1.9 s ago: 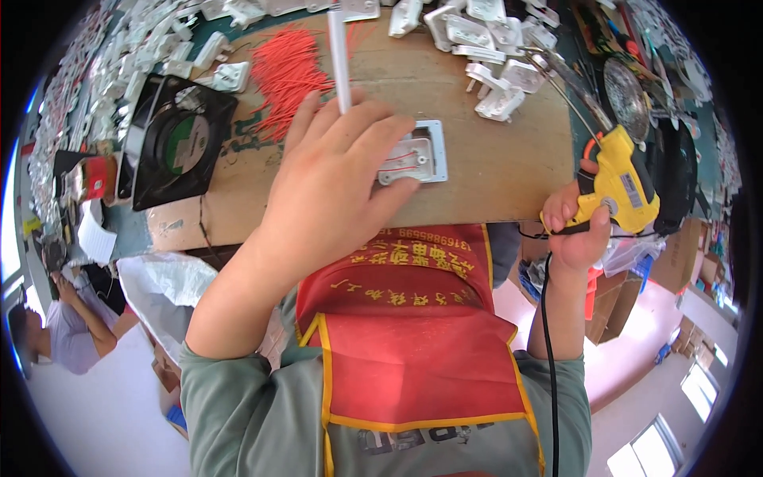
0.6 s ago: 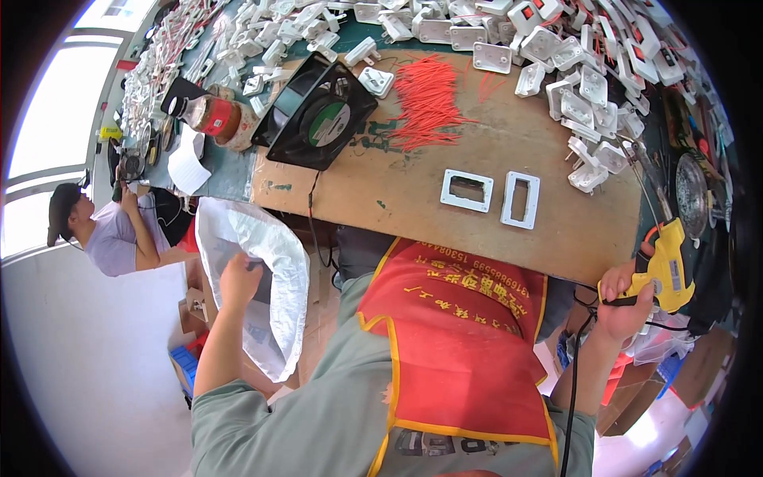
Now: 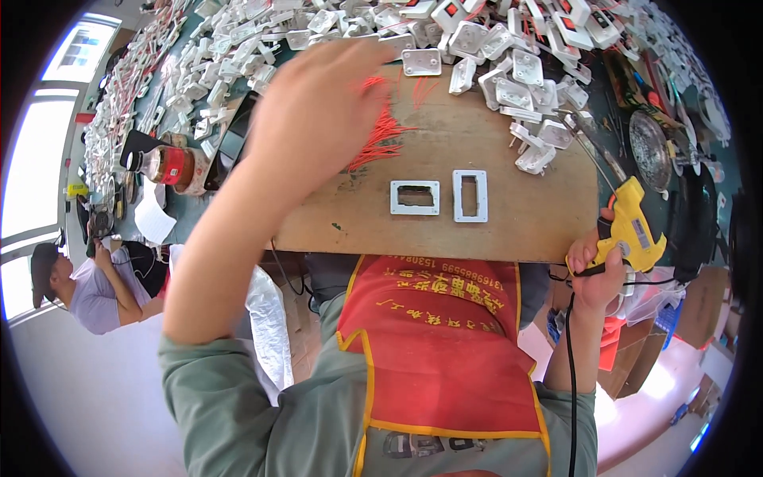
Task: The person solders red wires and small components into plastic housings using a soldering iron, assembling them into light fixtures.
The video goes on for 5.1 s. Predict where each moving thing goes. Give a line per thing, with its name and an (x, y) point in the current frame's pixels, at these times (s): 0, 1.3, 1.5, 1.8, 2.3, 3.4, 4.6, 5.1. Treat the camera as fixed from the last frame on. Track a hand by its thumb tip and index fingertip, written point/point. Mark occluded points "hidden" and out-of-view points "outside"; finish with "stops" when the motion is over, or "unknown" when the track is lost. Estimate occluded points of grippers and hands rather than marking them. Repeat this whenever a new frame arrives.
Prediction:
yellow soldering gun: (628, 222) (628, 218) (629, 217) (630, 218) (630, 218) (634, 212) (623, 204) (627, 207)
white plastic plug housing: (421, 62) (448, 195) (450, 201) (435, 193) (453, 194) (450, 198) stops
left hand: (376, 86)/(379, 55) (436, 197)/(427, 181) (436, 200)/(433, 182) (431, 189)/(457, 180) (450, 194)/(475, 177) (443, 210)/(453, 166) outside (581, 15)/(560, 1)

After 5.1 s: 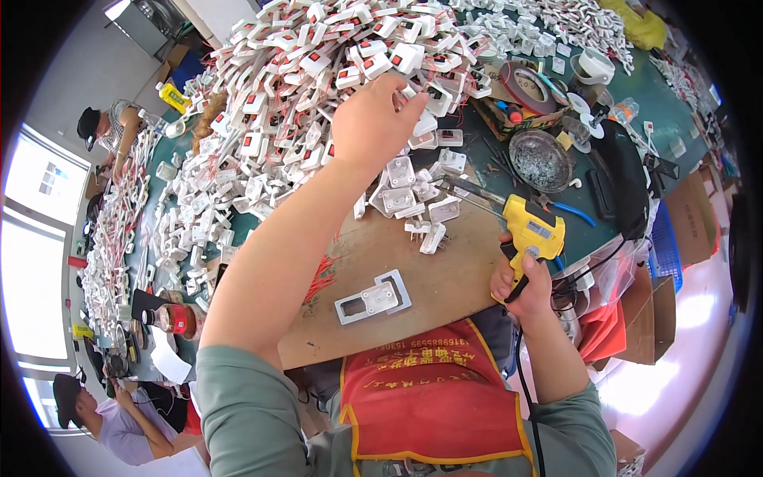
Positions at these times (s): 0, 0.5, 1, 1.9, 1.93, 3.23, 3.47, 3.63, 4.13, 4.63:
left hand: (419, 101)/(404, 97) (390, 79)/(379, 43) (327, 87)/(328, 62) (306, 79)/(302, 69) (307, 79)/(303, 68) (303, 84)/(295, 92) (294, 100)/(287, 108) (285, 130)/(285, 138) (339, 322)/(336, 318) (349, 339)/(346, 335)
right hand: (530, 257)/(502, 238) (528, 257)/(501, 238) (529, 256)/(501, 239) (527, 256)/(501, 239) (526, 256)/(500, 240) (509, 256)/(490, 240) (506, 260)/(487, 244) (520, 258)/(497, 241) (539, 246)/(506, 230) unknown

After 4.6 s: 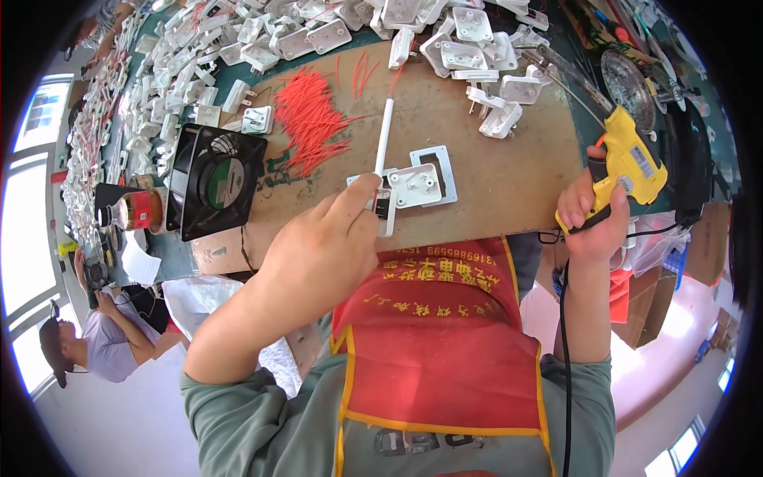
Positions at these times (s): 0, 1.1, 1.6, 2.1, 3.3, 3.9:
yellow soldering gun: hidden (629, 160) (631, 161) (630, 172) (593, 242) (582, 244)
white switch housing with stem and red wires: (380, 200) (371, 185) (369, 179) (370, 175) (366, 170) (367, 170)
left hand: (363, 236)/(359, 231) (353, 153)/(350, 136) (352, 159)/(366, 144) (365, 232)/(383, 219) (417, 189)/(417, 180) (418, 186)/(415, 180)

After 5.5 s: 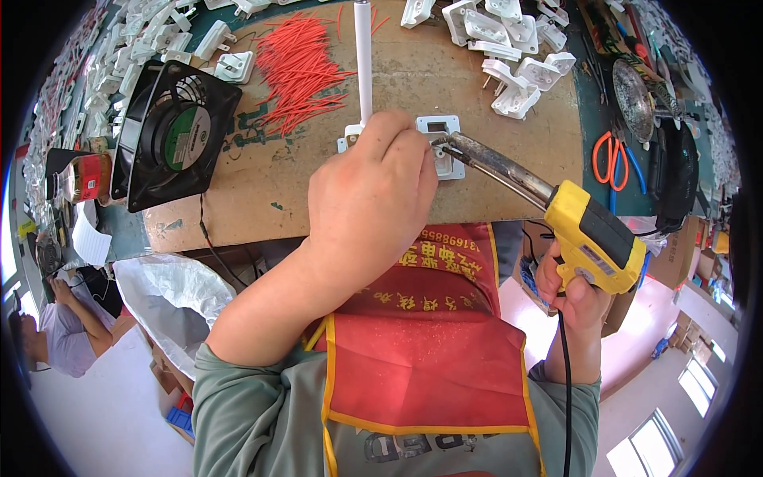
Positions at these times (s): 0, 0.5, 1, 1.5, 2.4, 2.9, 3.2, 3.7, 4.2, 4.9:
yellow soldering gun: (587, 231) (587, 232) (596, 238) (616, 246) (602, 249) (593, 250) (580, 251) (558, 254) (553, 250) (590, 242)
white switch housing with stem and red wires: (361, 131) (361, 132) (360, 132) (361, 131) (370, 140) (372, 140) stops
left hand: (419, 159)/(419, 151) (423, 156)/(417, 153) (424, 153)/(416, 153) (422, 156)/(416, 152) (366, 210)/(388, 190) (356, 169)/(357, 156) (364, 173)/(363, 160) (367, 167)/(364, 160) stops
right hand: (578, 294)/(551, 232) (577, 294)/(556, 224) (589, 298)/(559, 225) (605, 308)/(570, 229) unknown

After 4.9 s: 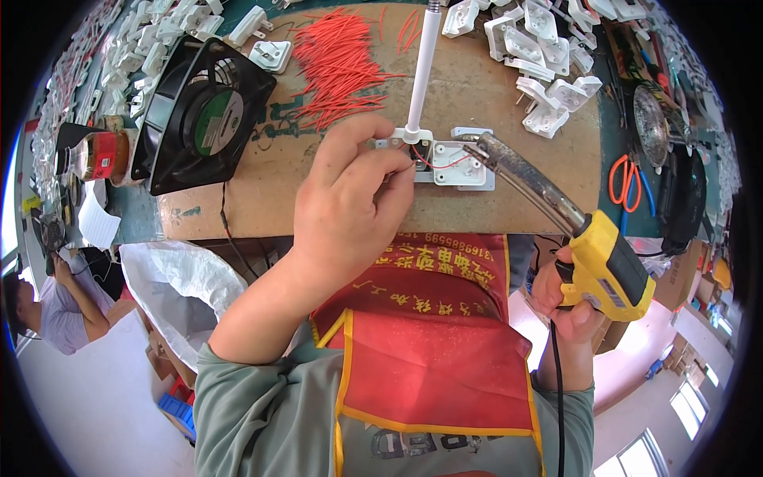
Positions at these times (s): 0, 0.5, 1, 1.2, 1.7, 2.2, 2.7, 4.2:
yellow soldering gun: (604, 261) (641, 207) (626, 211) (615, 218) (604, 252) (608, 262) (584, 275) (569, 281)
left hand: (400, 171)/(399, 163) (399, 174)/(399, 167) (401, 172)/(400, 165) (401, 175)/(400, 166) (373, 147)/(369, 133) (353, 103)/(347, 101) (374, 179)/(380, 169) (398, 187)/(398, 181)
right hand: (588, 321)/(561, 240) (631, 250)/(601, 193) (611, 261)/(582, 194) (601, 271)/(571, 202) (588, 305)/(559, 231) (589, 319)/(560, 239) (570, 329)/(545, 258) (540, 324)/(531, 297)

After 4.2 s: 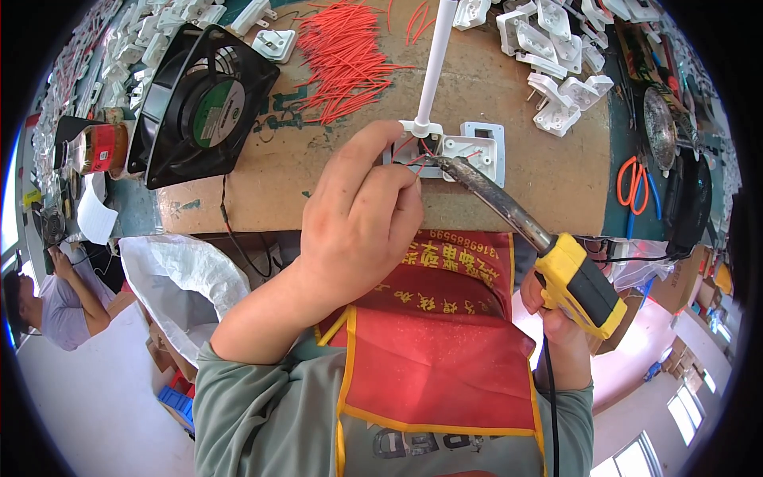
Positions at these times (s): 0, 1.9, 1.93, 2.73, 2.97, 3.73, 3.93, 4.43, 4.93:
yellow soldering gun: (575, 281) (593, 297) (593, 297) (586, 297) stops
short red wire: (418, 168) (469, 166) stops
left hand: (404, 182)/(404, 176) (452, 170)/(449, 163) stops
right hand: (545, 325)/(536, 296) (572, 337)/(558, 294) (571, 337)/(558, 295) (557, 333)/(554, 305) (563, 333)/(557, 301) (562, 330)/(556, 303) stops

